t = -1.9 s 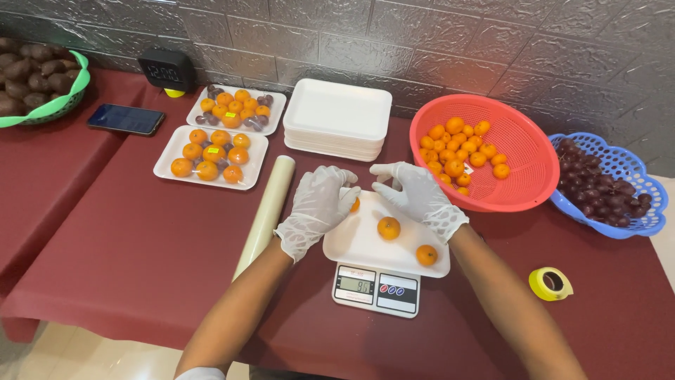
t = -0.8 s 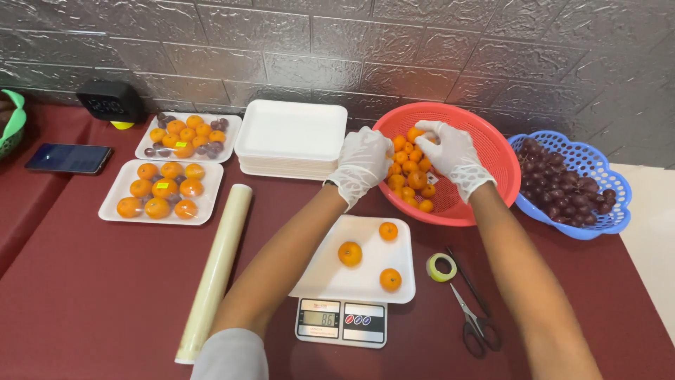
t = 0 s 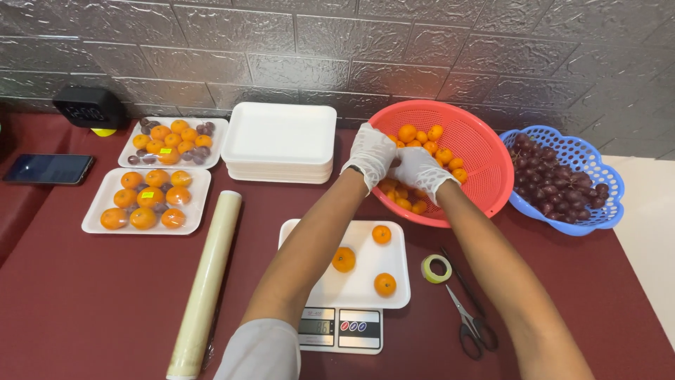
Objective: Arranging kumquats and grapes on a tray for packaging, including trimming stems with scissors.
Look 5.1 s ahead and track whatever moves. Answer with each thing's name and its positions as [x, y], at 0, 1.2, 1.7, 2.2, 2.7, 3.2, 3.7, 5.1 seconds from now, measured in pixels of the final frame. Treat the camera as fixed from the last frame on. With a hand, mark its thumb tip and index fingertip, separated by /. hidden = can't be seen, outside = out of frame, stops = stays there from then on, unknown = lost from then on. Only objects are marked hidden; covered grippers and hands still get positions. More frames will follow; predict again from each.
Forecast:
small orange kumquat: hidden [319, 251] [311, 271] [306, 274] [305, 278] [303, 282] [294, 274] [297, 281]
left hand: [383, 153]/[386, 152] [323, 264]/[320, 238] [310, 283]/[311, 260] [304, 289]/[305, 266] [302, 291]/[301, 265] [302, 295]/[303, 271] [291, 276]/[297, 269] [295, 297]/[297, 268]
right hand: [383, 175]/[388, 166] [327, 266]/[326, 234] [318, 282]/[319, 255] [304, 281]/[313, 242] [313, 284]/[315, 256] [311, 291]/[310, 263] [302, 275]/[291, 258] [308, 286]/[305, 265]

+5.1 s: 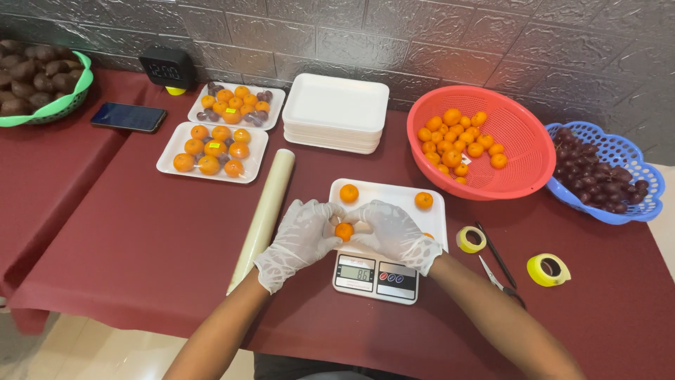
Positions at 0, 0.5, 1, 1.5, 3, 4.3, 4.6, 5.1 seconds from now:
left hand: [339, 246]/[344, 220] [340, 239]/[341, 214] [347, 217]/[346, 202] [349, 213]/[347, 198] [417, 186]/[416, 178] [589, 176]/[586, 173] [580, 180]/[576, 179] [597, 187]/[600, 160]
right hand: [351, 239]/[349, 221] [367, 238]/[362, 216] [392, 223]/[390, 200] [404, 222]/[403, 202] [478, 201]/[479, 179] [608, 177]/[607, 169] [603, 178]/[607, 177] [624, 175]/[628, 175]

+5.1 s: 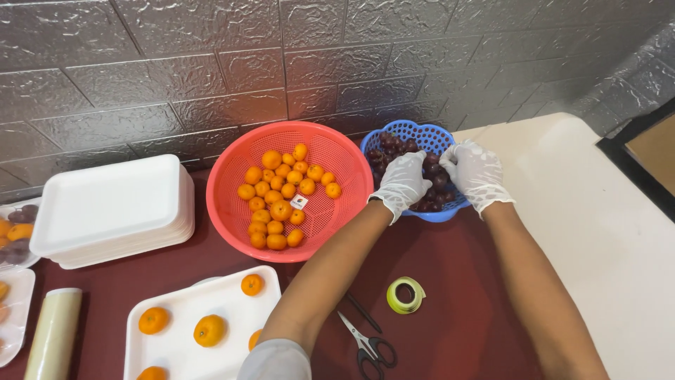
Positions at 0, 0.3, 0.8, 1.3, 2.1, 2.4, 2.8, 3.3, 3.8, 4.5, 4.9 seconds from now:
bunch of dark red grapes: [432, 167] [431, 165] [422, 165] [386, 181] [251, 237] [276, 235] [273, 246] [216, 285] [192, 309] [202, 299] [204, 298]
left hand: [429, 181]/[423, 154] [429, 187]/[415, 151] [428, 187]/[414, 148] [380, 200]/[384, 162] [252, 261]/[250, 210] [282, 247]/[285, 207] [269, 232]/[281, 219] [178, 263]/[226, 257] [169, 276]/[202, 283] [175, 274]/[221, 275] [176, 274]/[222, 274]
right hand: [445, 163]/[448, 161] [444, 156]/[447, 155] [431, 151]/[438, 152] [400, 169]/[403, 168] [257, 220]/[264, 210] [286, 218]/[288, 209] [285, 228]/[285, 224] [230, 268]/[235, 264] [207, 297]/[210, 285] [375, 346]/[374, 320] [379, 351]/[378, 317]

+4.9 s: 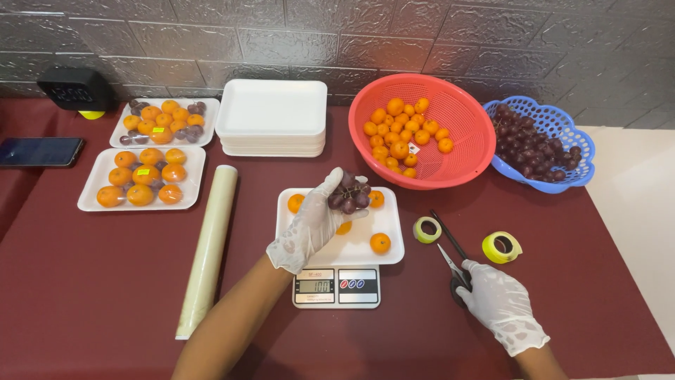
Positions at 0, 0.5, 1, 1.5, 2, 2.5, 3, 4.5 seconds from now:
black-handled scissors: [458, 273] [475, 262] [457, 225] [398, 235] [374, 236] [370, 232] [371, 232] [477, 249]
left hand: [339, 168]/[364, 180] [336, 170]/[356, 184] [331, 168]/[354, 183] [335, 168]/[351, 176] [338, 172]/[350, 176] [340, 176]/[352, 180] [340, 176]/[353, 182] [341, 167]/[363, 183]
right hand: [463, 291]/[465, 265] [478, 283]/[473, 259] [454, 238]/[441, 211] [406, 228]/[394, 240] [376, 229]/[376, 246] [370, 225]/[371, 241] [369, 230]/[372, 241] [474, 259]/[481, 254]

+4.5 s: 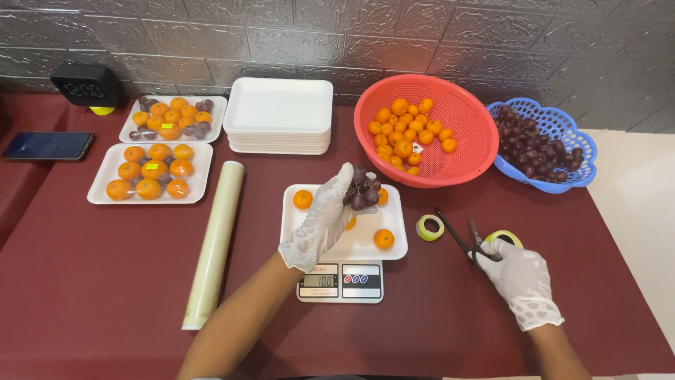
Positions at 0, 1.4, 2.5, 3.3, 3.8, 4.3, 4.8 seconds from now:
bunch of dark red grapes: [362, 190] [357, 190] [358, 189] [361, 190] [352, 196] [347, 196] [346, 195]
small sprig of dark red grapes: hidden hidden hidden [384, 181] [386, 180] [385, 179] [438, 151]
left hand: [347, 162]/[368, 178] [343, 164]/[361, 175] [342, 165]/[361, 177] [345, 165]/[361, 181] [345, 162]/[351, 185] [342, 165]/[349, 186] [340, 165]/[345, 186]
right hand: [476, 256]/[483, 252] [405, 205]/[401, 188] [378, 181]/[374, 173] [392, 174]/[392, 167] [399, 172]/[399, 166] [397, 168]/[399, 162] [455, 139]/[455, 133]

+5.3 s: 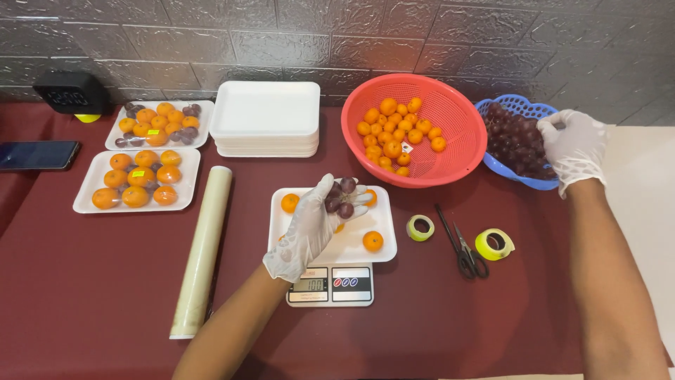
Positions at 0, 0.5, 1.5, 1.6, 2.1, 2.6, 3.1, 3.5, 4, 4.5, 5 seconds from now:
bunch of dark red grapes: [341, 197] [346, 196] [326, 205] [323, 207] [310, 214] [297, 218] [297, 216] [296, 221] stops
small sprig of dark red grapes: [534, 142] [511, 158] hidden hidden hidden hidden hidden hidden hidden hidden hidden
left hand: [327, 172]/[333, 201] [335, 171]/[346, 194] [317, 172]/[325, 194] [321, 179]/[324, 197] [306, 181]/[313, 204] [291, 201]/[294, 194] [295, 228]/[296, 207] [296, 231]/[298, 211] [297, 229]/[300, 212] [295, 232]/[301, 219] [292, 232]/[301, 219]
right hand: [546, 125]/[541, 129] [516, 146]/[517, 150] [354, 196]/[351, 192] [341, 202]/[340, 201] [318, 210]/[323, 210] [305, 213]/[307, 207] [308, 213]/[312, 205] [306, 218]/[314, 212] [308, 219]/[319, 214] [310, 230]/[319, 218] [311, 230]/[320, 223]

